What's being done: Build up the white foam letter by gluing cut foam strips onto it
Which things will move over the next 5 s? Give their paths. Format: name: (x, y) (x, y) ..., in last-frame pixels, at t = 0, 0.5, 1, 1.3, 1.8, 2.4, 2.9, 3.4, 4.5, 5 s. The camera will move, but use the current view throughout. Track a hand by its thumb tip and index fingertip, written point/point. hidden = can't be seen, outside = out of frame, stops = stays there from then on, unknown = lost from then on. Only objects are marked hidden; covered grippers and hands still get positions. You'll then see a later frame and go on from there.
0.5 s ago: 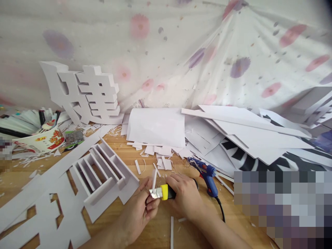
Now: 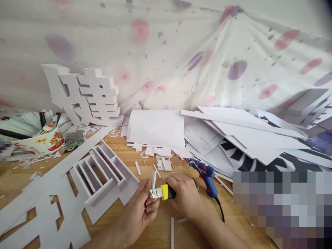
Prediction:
yellow and black utility knife: (170, 191) (169, 193) (172, 187) (172, 187) (172, 187) (175, 177) (169, 192) (172, 189) (177, 182) (178, 183)
small white foam strip: (154, 185) (155, 186) (155, 187) (155, 188) (155, 190) (154, 187) (154, 189) (154, 190) (156, 191) (157, 184)
left hand: (156, 183)/(151, 190) (158, 189)/(150, 194) (154, 184)/(151, 199) (155, 184)/(151, 200) (155, 185)/(152, 202) (155, 187)/(154, 200) (154, 184)/(151, 197) (153, 184)/(150, 199) (157, 187)/(156, 199) (160, 188)/(161, 189)
right hand: (171, 193)/(169, 191) (171, 194)/(168, 193) (171, 189)/(170, 188) (171, 190)/(170, 189) (172, 190)/(170, 189) (173, 180)/(172, 179) (169, 194)/(167, 193) (174, 192)/(170, 188) (175, 183)/(174, 182) (164, 182)/(164, 184)

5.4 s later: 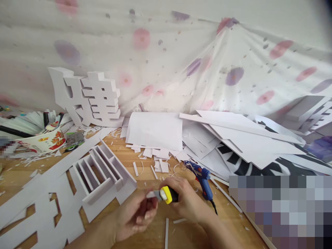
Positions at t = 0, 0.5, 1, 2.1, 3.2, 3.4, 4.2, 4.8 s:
yellow and black utility knife: (172, 195) (162, 204) (163, 201) (165, 200) (166, 200) (169, 193) (167, 182) (166, 182)
small white foam strip: (152, 195) (149, 187) (149, 187) (149, 189) (153, 191) (153, 192) (138, 219) (135, 195)
left hand: (154, 185)/(156, 205) (148, 180)/(148, 195) (153, 182)/(146, 195) (155, 186)/(148, 196) (154, 189)/(151, 201) (154, 188)/(151, 204) (140, 213)/(137, 231) (136, 201)/(131, 215)
right hand: (172, 196)/(160, 192) (165, 206)/(159, 203) (167, 203)/(162, 202) (166, 203)/(166, 201) (168, 202)/(167, 200) (169, 197)/(167, 196) (165, 186)/(163, 186) (160, 184)/(160, 177)

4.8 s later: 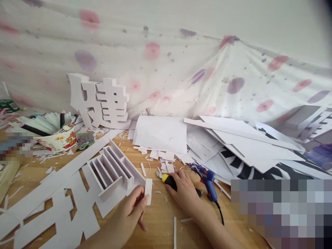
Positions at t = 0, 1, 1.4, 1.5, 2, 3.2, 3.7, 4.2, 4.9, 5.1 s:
yellow and black utility knife: (173, 183) hidden hidden hidden hidden (172, 182) (172, 191) (168, 199) (170, 195) (170, 194)
small white foam strip: (148, 192) (113, 157) (111, 160) (110, 160) (108, 158) (155, 176) (157, 184) (156, 187) stops
left hand: (150, 196)/(145, 209) (109, 158)/(108, 148) (106, 159)/(111, 149) (106, 159)/(111, 149) (107, 158)/(107, 153) (156, 167)/(155, 176) (159, 174)/(159, 178) (158, 173)/(158, 174) (158, 175)/(160, 179) (160, 176)/(160, 186)
right hand: (168, 184)/(168, 177) (117, 154)/(111, 154) (115, 155)/(108, 160) (114, 157)/(109, 162) (115, 154)/(110, 157) (169, 186)/(169, 178) (170, 197)/(165, 191) (164, 201)/(162, 197) (166, 196)/(164, 192) (168, 194)/(166, 191)

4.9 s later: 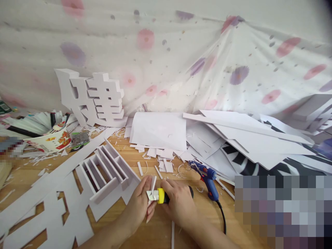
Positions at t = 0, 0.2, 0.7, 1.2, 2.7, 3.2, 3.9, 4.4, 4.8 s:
yellow and black utility knife: (167, 196) (168, 194) (170, 190) (176, 180) (172, 199) (172, 199) (173, 195) (173, 193) (176, 190)
small white foam strip: (153, 190) (152, 191) (152, 195) hidden (157, 188) (157, 188) (158, 188) (159, 190) (159, 194)
left hand: (153, 176)/(157, 179) (154, 178)/(156, 187) (156, 181)/(156, 194) unknown
right hand: (164, 197)/(161, 193) (166, 194)/(163, 191) (169, 193)/(165, 189) (168, 179)/(170, 184) (169, 201)/(164, 200) (169, 202)/(164, 201) (173, 196)/(170, 195) (172, 194)/(171, 193) (176, 191)/(173, 190)

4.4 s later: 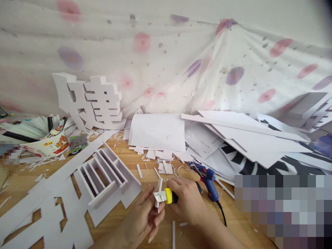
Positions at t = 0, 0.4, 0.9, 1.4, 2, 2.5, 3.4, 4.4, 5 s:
yellow and black utility knife: (173, 195) (176, 192) (176, 191) (175, 181) hidden hidden (175, 181) stops
small white foam strip: (159, 192) (159, 196) (158, 201) (157, 192) (147, 179) (113, 164) (102, 163) hidden (105, 169)
left hand: (159, 189)/(159, 198) (159, 191)/(161, 207) (160, 198)/(161, 214) (158, 189)/(159, 200) (146, 189)/(143, 196) (99, 160)/(99, 160) (98, 162)/(101, 159) (96, 167)/(100, 165) (106, 167)/(105, 170)
right hand: (172, 196)/(170, 196) (175, 193)/(173, 193) (175, 191)/(173, 191) (169, 181)/(170, 176) (147, 180)/(147, 179) (115, 160)/(115, 159) (102, 163)/(100, 164) (127, 154)/(122, 156) (115, 175)/(114, 171)

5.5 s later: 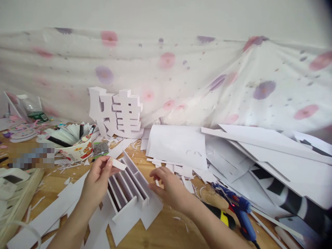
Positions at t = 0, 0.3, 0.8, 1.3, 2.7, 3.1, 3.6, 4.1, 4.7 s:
yellow and black utility knife: (214, 211) (198, 205) (203, 207) (202, 231) (202, 226) (202, 229) (202, 218) (215, 209) (223, 217)
small white foam strip: (118, 164) (129, 175) (160, 191) (181, 208) (178, 214) (180, 217) (181, 223) (184, 219) (186, 220)
left hand: (115, 161)/(113, 160) (130, 165)/(132, 166) (164, 177)/(165, 184) (182, 190)/(182, 201) (179, 196)/(177, 208) (180, 199)/(180, 212) (184, 202)/(182, 218) (184, 201)/(181, 210) (189, 203)/(194, 227)
right hand: (152, 186)/(151, 181) (193, 204)/(189, 195) (196, 211)/(190, 195) (192, 231)/(189, 227) (194, 222)/(192, 221) (194, 224)/(192, 223) (195, 214)/(193, 213) (192, 203)/(195, 210) (191, 208)/(194, 213)

